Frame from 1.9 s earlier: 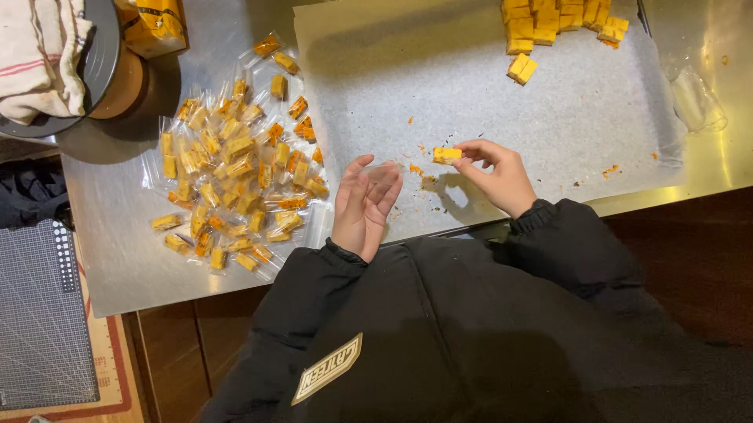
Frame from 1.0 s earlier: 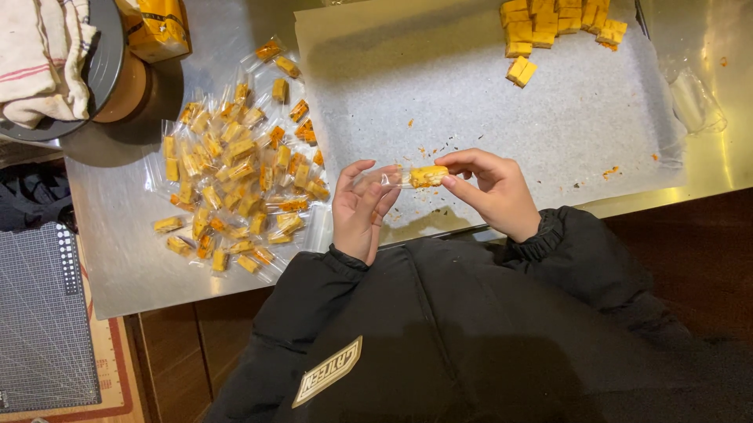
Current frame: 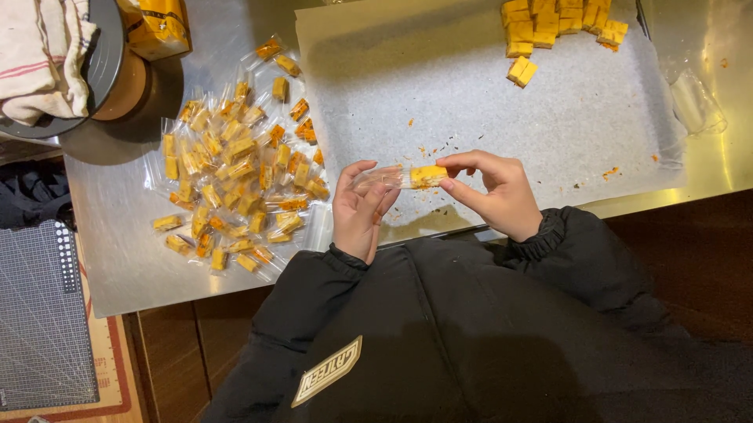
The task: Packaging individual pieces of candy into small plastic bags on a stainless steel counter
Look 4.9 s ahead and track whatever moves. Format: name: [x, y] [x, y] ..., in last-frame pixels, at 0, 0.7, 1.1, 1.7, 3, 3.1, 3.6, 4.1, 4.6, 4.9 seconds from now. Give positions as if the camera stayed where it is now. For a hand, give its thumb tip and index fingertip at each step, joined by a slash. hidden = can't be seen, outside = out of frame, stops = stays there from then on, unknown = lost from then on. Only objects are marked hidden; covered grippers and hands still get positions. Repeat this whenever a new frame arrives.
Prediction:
yellow candy piece: [428, 176] [416, 193] [373, 177] hidden [261, 73] stops
small clear plastic bag: [387, 179] [402, 193] [379, 177] hidden [260, 75] stops
small clear plastic bag: hidden hidden hidden hidden [404, 177] [403, 175] [379, 168] [403, 193] [378, 178] [381, 174]
left hand: [382, 182]/[374, 164] [415, 208]/[398, 169] [395, 188]/[360, 147] [308, 205]/[295, 200] [400, 169]/[400, 162] [405, 177]/[402, 163] [397, 175]/[391, 170] [444, 211]/[434, 180] [401, 184]/[393, 172] [405, 182]/[395, 169]
right hand: [441, 182]/[439, 167] [431, 198]/[424, 180] [417, 190]/[407, 156] [433, 178]/[425, 146] [409, 189]/[418, 172] [415, 181]/[418, 169] [411, 188]/[405, 164] [422, 190]/[384, 170] [456, 123]/[468, 90] [506, 86]/[524, 59]

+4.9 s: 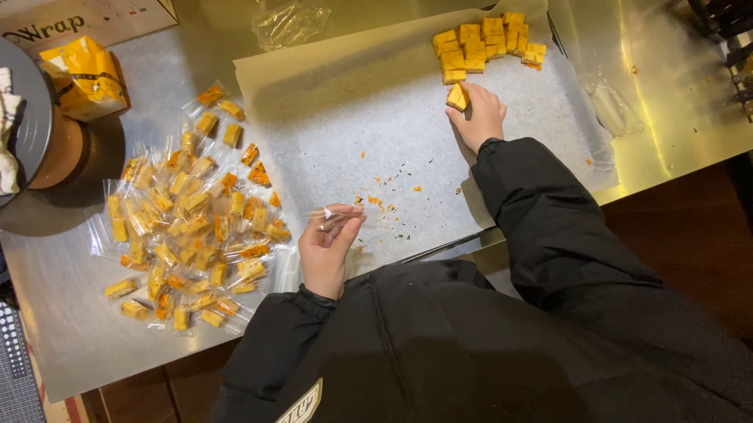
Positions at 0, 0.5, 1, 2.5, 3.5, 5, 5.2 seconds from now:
yellow candy piece: [461, 99] [413, 164] [399, 177] [362, 214] [357, 222] [386, 207] [386, 207]
yellow candy piece: [454, 95] [399, 150] [392, 153] stops
small clear plastic bag: [335, 215] [334, 214] [333, 217] [315, 224] [309, 220] [337, 193] [352, 216]
left hand: [360, 220]/[349, 209] [359, 221]/[349, 208] [333, 224]/[338, 203] [344, 228]/[341, 216] [327, 216]/[335, 224] [355, 217]/[365, 215] [358, 219]/[366, 225]
right hand: [448, 111]/[460, 84] [409, 176]/[400, 140] [405, 190]/[412, 179] [372, 214]/[372, 196] [368, 231]/[370, 212] [373, 214]/[370, 200] [364, 224]/[358, 207]

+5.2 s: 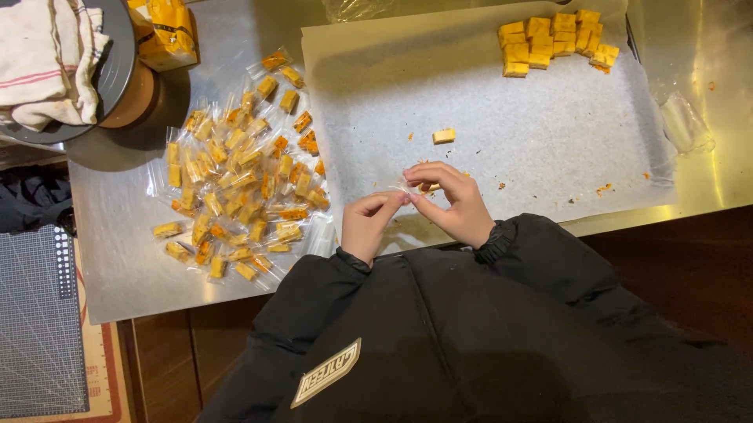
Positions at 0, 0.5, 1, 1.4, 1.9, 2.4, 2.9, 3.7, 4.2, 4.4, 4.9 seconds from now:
yellow candy piece: [431, 186] [431, 186] [431, 186] [431, 186] [431, 186] [431, 186] [431, 184] [431, 182] [412, 187] [412, 183] [407, 189]
small clear plastic bag: [398, 188] [397, 202] [413, 213] [405, 210] [400, 199] [402, 202] [395, 196] [376, 191] [377, 191] [376, 190] [361, 180]
left hand: [403, 192]/[409, 200] [415, 208]/[415, 220] [420, 205]/[427, 218] [406, 200]/[410, 188] [419, 206]/[416, 193] [414, 203]/[410, 194] [413, 201]/[401, 201] [355, 183]/[374, 173] [362, 186]/[376, 174] [365, 187]/[378, 176] [381, 192]/[381, 176]
right hand: [409, 197]/[406, 180] [416, 205]/[402, 198] [417, 199]/[404, 201] [407, 206]/[410, 202] [411, 196]/[399, 193] [400, 200]/[400, 179] [401, 197]/[396, 193] [438, 190]/[438, 176] [419, 199]/[423, 179] [420, 194]/[423, 178] [418, 195]/[414, 188]

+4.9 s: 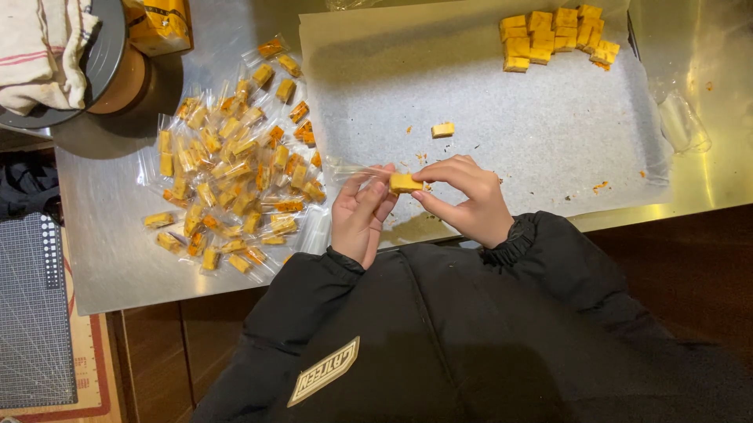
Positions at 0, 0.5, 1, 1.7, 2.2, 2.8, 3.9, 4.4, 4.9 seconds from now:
yellow candy piece: [406, 182] [404, 185] [397, 183] [328, 169] hidden hidden hidden hidden hidden
small clear plastic bag: [359, 173] [375, 171] [386, 174] [321, 164] hidden hidden hidden hidden hidden
small clear plastic bag: hidden hidden hidden hidden hidden hidden [396, 178] [373, 178] [384, 184]
left hand: [380, 185]/[379, 169] [393, 190]/[384, 162] [399, 191]/[398, 175] [347, 173]/[343, 179] [305, 212]/[289, 209] [305, 212]/[299, 209] [405, 176]/[399, 164] [392, 170]/[391, 173] [407, 175]/[403, 187]
right hand: [417, 188]/[414, 181] [411, 196]/[415, 181] [406, 193]/[407, 174] [403, 193]/[397, 172] [424, 177]/[420, 154] [420, 183]/[412, 165] [410, 172]/[406, 155] [409, 175]/[410, 157] [410, 180]/[415, 161]

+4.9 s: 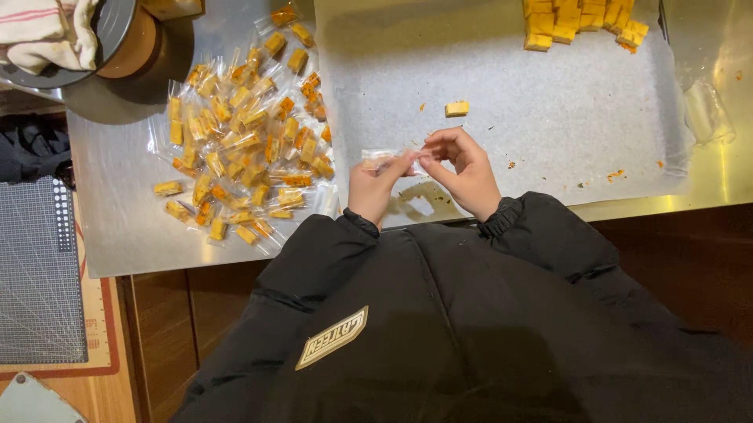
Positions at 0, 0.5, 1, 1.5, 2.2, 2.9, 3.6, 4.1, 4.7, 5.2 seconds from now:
small clear plastic bag: [394, 162] [413, 162] [410, 152] [410, 158] [398, 150] [384, 151] [387, 153] [387, 153] [388, 150] [395, 146]
left hand: [419, 154]/[413, 167] [439, 164]/[429, 175] [442, 180]/[439, 160] [438, 174]/[434, 152] [418, 157]/[414, 141] [396, 146]/[392, 140] [400, 147]/[396, 141] [398, 148]/[394, 141] [400, 147]/[395, 139] [410, 158]/[406, 129]
right hand: [421, 160]/[428, 140] [415, 172]/[415, 147] [423, 160]/[425, 154] [419, 162]/[419, 141] [416, 166]/[417, 137] [561, 91]/[463, 58] [505, 123]/[503, 186] [578, 144]/[489, 148] [595, 205]/[512, 199] [427, 169]/[423, 145]

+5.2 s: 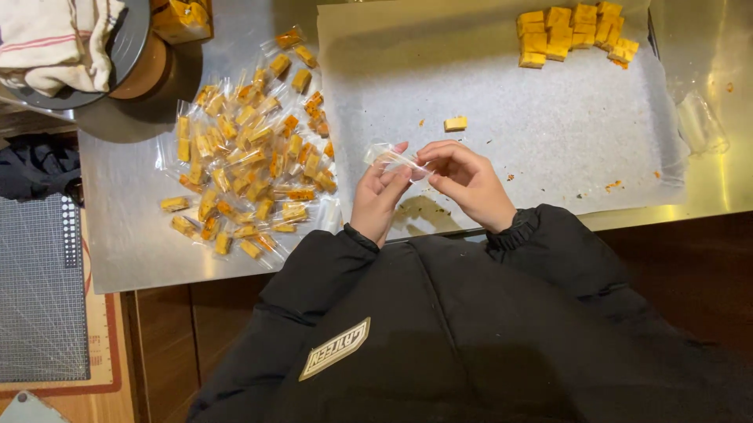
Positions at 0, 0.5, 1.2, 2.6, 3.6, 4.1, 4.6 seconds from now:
yellow candy piece: [455, 123] [455, 123] [447, 141] [429, 166] [420, 164] stops
small clear plastic bag: [394, 160] [413, 168] [394, 169] [383, 157] [380, 156] [377, 168] [387, 172]
left hand: [409, 170]/[404, 144] [428, 182]/[419, 148] [385, 159]/[394, 148] [402, 168]/[402, 145] [408, 171]/[412, 183] [394, 159]/[417, 168] [413, 170]/[406, 154]
right hand: [426, 181]/[421, 159] [417, 177]/[419, 152] [445, 151]/[449, 139] [434, 168]/[430, 159] [428, 172]/[426, 164] [423, 175]/[421, 169] [418, 179]/[419, 160]

